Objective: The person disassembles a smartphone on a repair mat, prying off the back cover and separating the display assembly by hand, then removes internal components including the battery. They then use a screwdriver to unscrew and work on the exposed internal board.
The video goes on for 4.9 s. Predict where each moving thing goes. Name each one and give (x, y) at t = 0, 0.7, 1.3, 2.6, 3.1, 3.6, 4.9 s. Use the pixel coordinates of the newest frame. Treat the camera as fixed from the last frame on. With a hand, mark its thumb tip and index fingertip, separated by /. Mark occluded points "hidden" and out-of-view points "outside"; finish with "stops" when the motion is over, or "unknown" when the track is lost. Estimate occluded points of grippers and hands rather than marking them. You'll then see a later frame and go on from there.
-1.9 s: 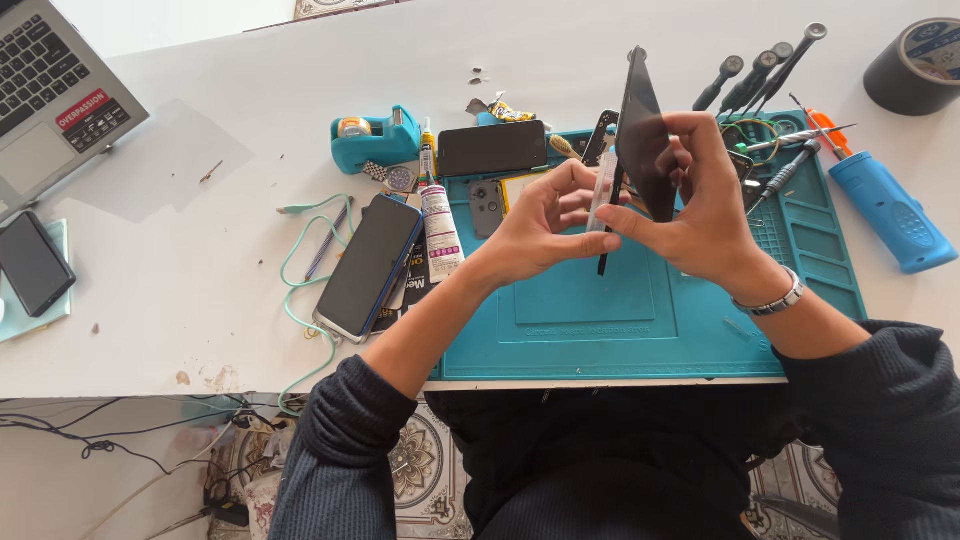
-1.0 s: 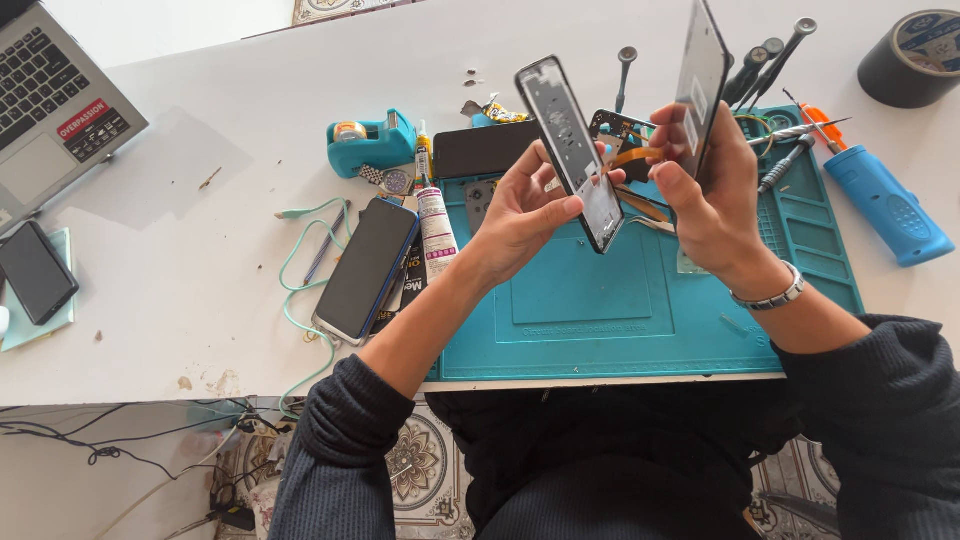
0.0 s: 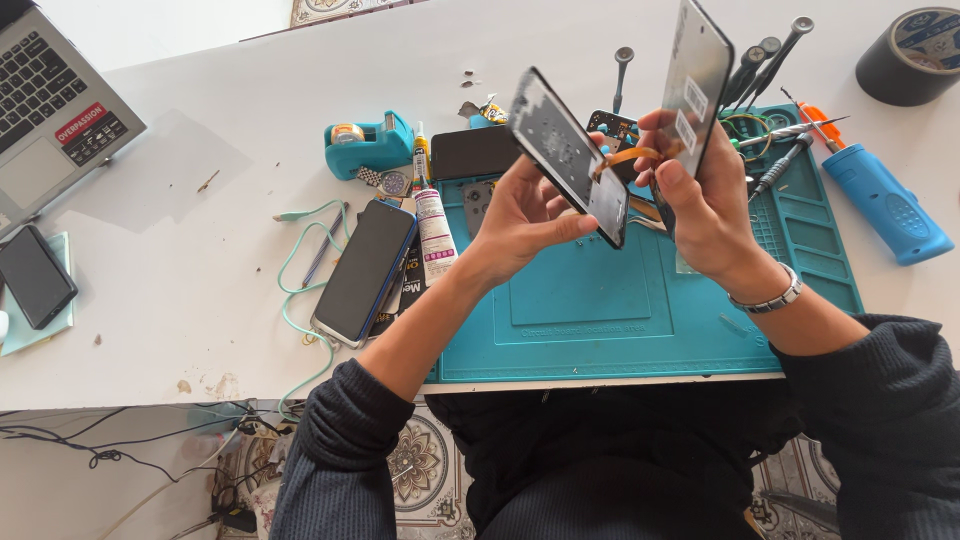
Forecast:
phone chassis with exposed internals: (569, 156) (540, 141) (575, 162) (588, 178) (583, 187) (531, 145) (524, 142)
black phone display panel: (693, 102) (640, 105) (597, 127) (594, 163) (589, 176) (538, 136) (532, 132)
left hand: (592, 226)/(585, 140) (573, 202)/(557, 129) (602, 232)/(586, 176) (601, 239)/(581, 194) (602, 236)/(593, 184) (542, 164)/(542, 129) (545, 165)/(541, 148)
right hand: (668, 163)/(649, 120) (620, 170)/(628, 131) (593, 199)/(610, 141) (588, 241)/(598, 164) (596, 209)/(604, 170) (597, 221)/(586, 160) (585, 208)/(566, 150)

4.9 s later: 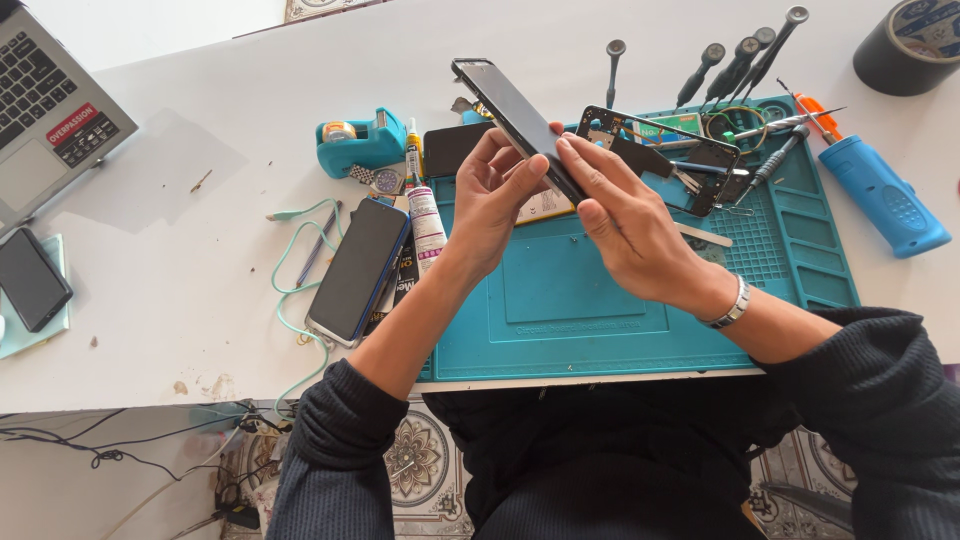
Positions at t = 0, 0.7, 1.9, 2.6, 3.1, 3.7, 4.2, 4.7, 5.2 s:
phone chassis with exposed internals: (518, 138) (529, 138) (537, 138) (524, 133) (525, 135) (529, 135) (527, 134) (533, 130) (543, 139)
black phone display panel: (525, 127) (545, 118) (566, 105) (532, 125) (533, 128) (540, 128) (536, 125) (541, 120) (548, 127)
left hand: (538, 161)/(535, 144) (539, 160)/(538, 145) (543, 161)/(541, 149) (545, 163)/(540, 151) (546, 169)/(535, 144) (559, 187)/(540, 144) (557, 190)/(538, 146) (561, 192)/(545, 147) (555, 188)/(554, 127)
right hand: (578, 204)/(559, 146) (612, 172)/(584, 132) (628, 153)/(601, 120) (583, 194)/(562, 147) (563, 237)/(557, 159) (568, 223)/(564, 161) (562, 234)/(561, 160) stops

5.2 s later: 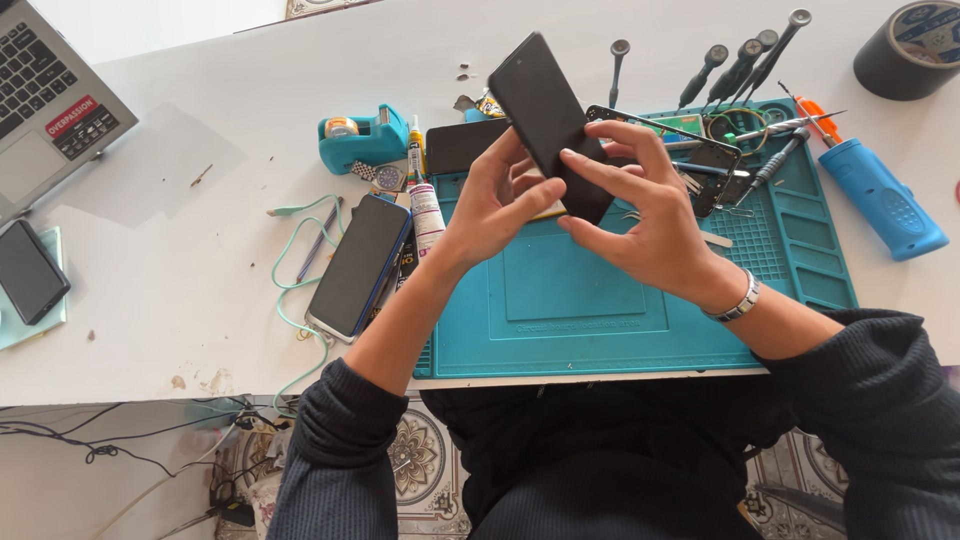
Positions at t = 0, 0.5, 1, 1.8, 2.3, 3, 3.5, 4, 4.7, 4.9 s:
phone chassis with exposed internals: (546, 138) (538, 133) (535, 167) (512, 165) (552, 213) (573, 238) (533, 176) (557, 165) (563, 171) (563, 172)
left hand: (556, 186)/(556, 126) (512, 135)/(540, 133) (552, 181)/(493, 97) (507, 156)/(515, 113) (554, 185)/(577, 160) (569, 239)/(586, 224) (524, 171)/(533, 127) (450, 118)/(471, 60) (535, 166)/(522, 152) (537, 165)/(523, 152)
right hand: (567, 231)/(563, 160) (577, 187)/(619, 111) (595, 197)/(585, 150) (570, 232)/(571, 210) (568, 221)/(575, 203) (570, 222)/(569, 205) (559, 248)/(535, 177) (585, 223)/(552, 176) (606, 225)/(557, 181) (606, 224)/(559, 182)

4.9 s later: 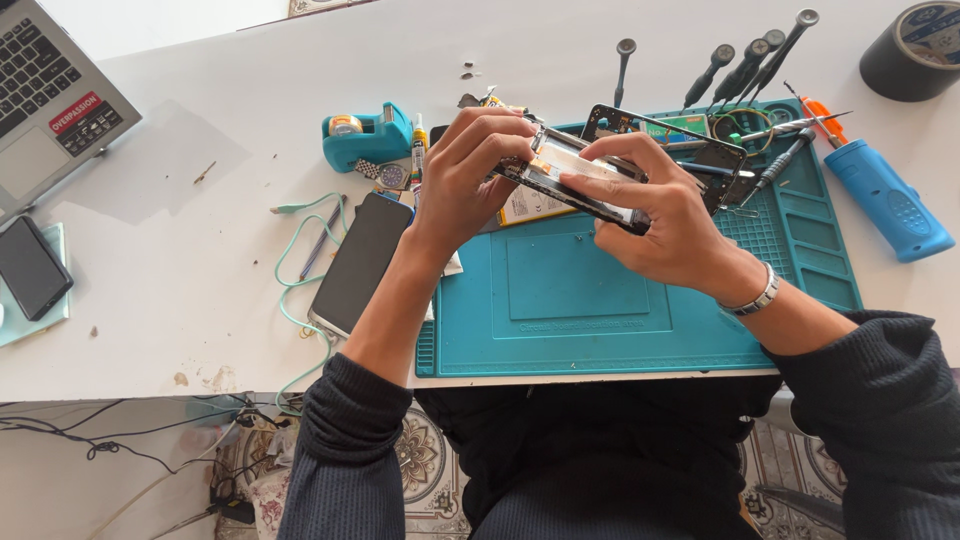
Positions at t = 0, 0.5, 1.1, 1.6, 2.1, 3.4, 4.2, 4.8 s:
phone chassis with exposed internals: (567, 171) (570, 173) (572, 171) (575, 191) (577, 191) (580, 191) stops
left hand: (541, 164)/(528, 150) (534, 166)/(531, 159) (543, 170)/(528, 155) (549, 189)/(528, 158) (551, 188)/(530, 166) (548, 182)/(538, 170) stops
right hand: (610, 224)/(564, 181) (612, 224)/(565, 182) (617, 222)/(570, 182) (631, 238)/(580, 205) (637, 238)/(583, 206) (640, 229)/(587, 196) (643, 222)/(590, 188) (645, 221)/(592, 185)

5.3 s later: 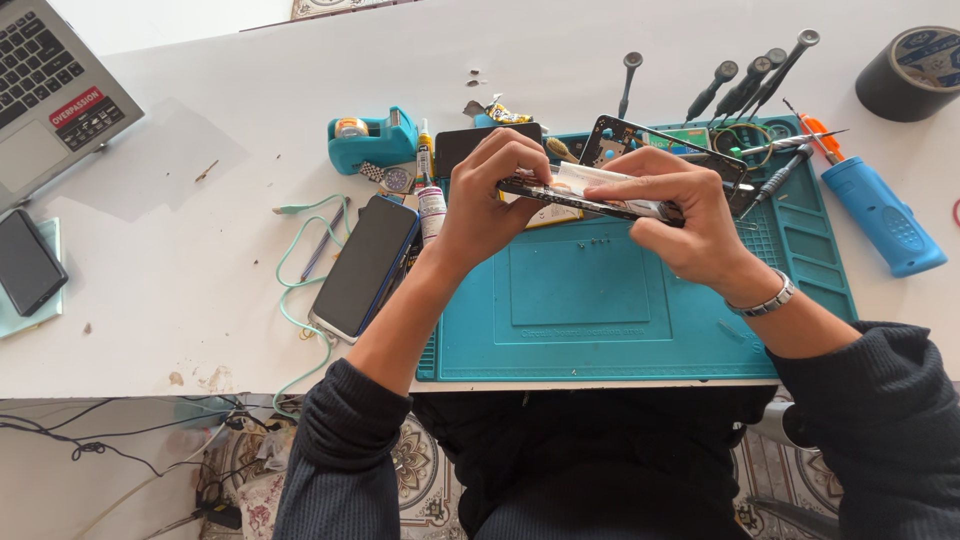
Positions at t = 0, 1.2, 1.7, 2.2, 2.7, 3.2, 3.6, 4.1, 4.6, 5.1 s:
phone chassis with exposed internals: (585, 191) (555, 179) (537, 180) (525, 178) (451, 157) (457, 157) (455, 157) (454, 156) (539, 205) (541, 172)
yellow-edged phone battery: (554, 214) hidden hidden hidden (545, 202) (564, 207) (579, 183) (594, 156) (588, 178) (582, 175)
black phone inner frame cover: (666, 156) (666, 156) (666, 156) (666, 156) (657, 172) (686, 190) stops
left hand: (558, 192)/(544, 175) (577, 216)/(578, 143) (552, 182)/(560, 145) (527, 164)/(528, 122) (445, 170)/(434, 97) (438, 162)/(442, 95) (432, 156)/(441, 95) (423, 151)/(442, 85) (532, 178)/(549, 145) (492, 126)/(537, 89)
right hand: (648, 229)/(594, 193) (580, 253)/(568, 223) (596, 221)/(590, 183) (584, 242)/(574, 198) (554, 232)/(544, 175) (559, 245)/(570, 176) (568, 218)/(590, 154) (589, 191)/(625, 141) (583, 212)/(615, 163) (573, 208)/(603, 158)

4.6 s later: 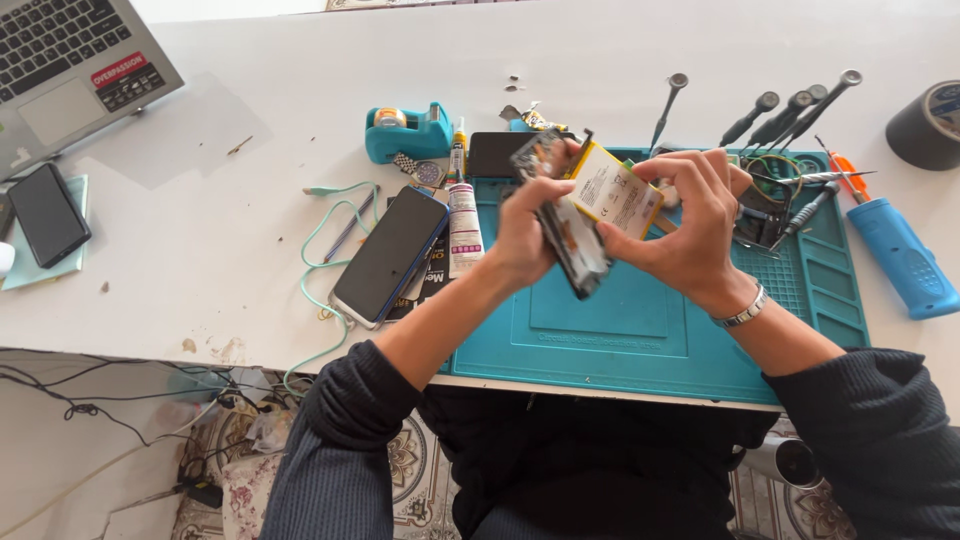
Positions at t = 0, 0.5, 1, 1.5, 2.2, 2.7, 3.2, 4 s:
phone chassis with exposed internals: (561, 214) (569, 181) (582, 190) (581, 197) (573, 197) (559, 214) stops
yellow-edged phone battery: (614, 192) (608, 189) (612, 198) (600, 211) (590, 218) (569, 236) stops
left hand: (558, 187)/(576, 157) (528, 130)/(573, 100) (578, 215)/(592, 115) (567, 233)/(604, 135) (582, 214)/(584, 127) (561, 236)/(586, 141) (556, 231)/(593, 159) (560, 236)/(589, 161)
right hand: (604, 225)/(643, 181) (595, 220)/(631, 174) (609, 200)/(636, 161) (598, 212)/(625, 180) (595, 227)/(608, 175) (577, 250)/(582, 169) (579, 255)/(586, 169) (577, 256)/(578, 185)

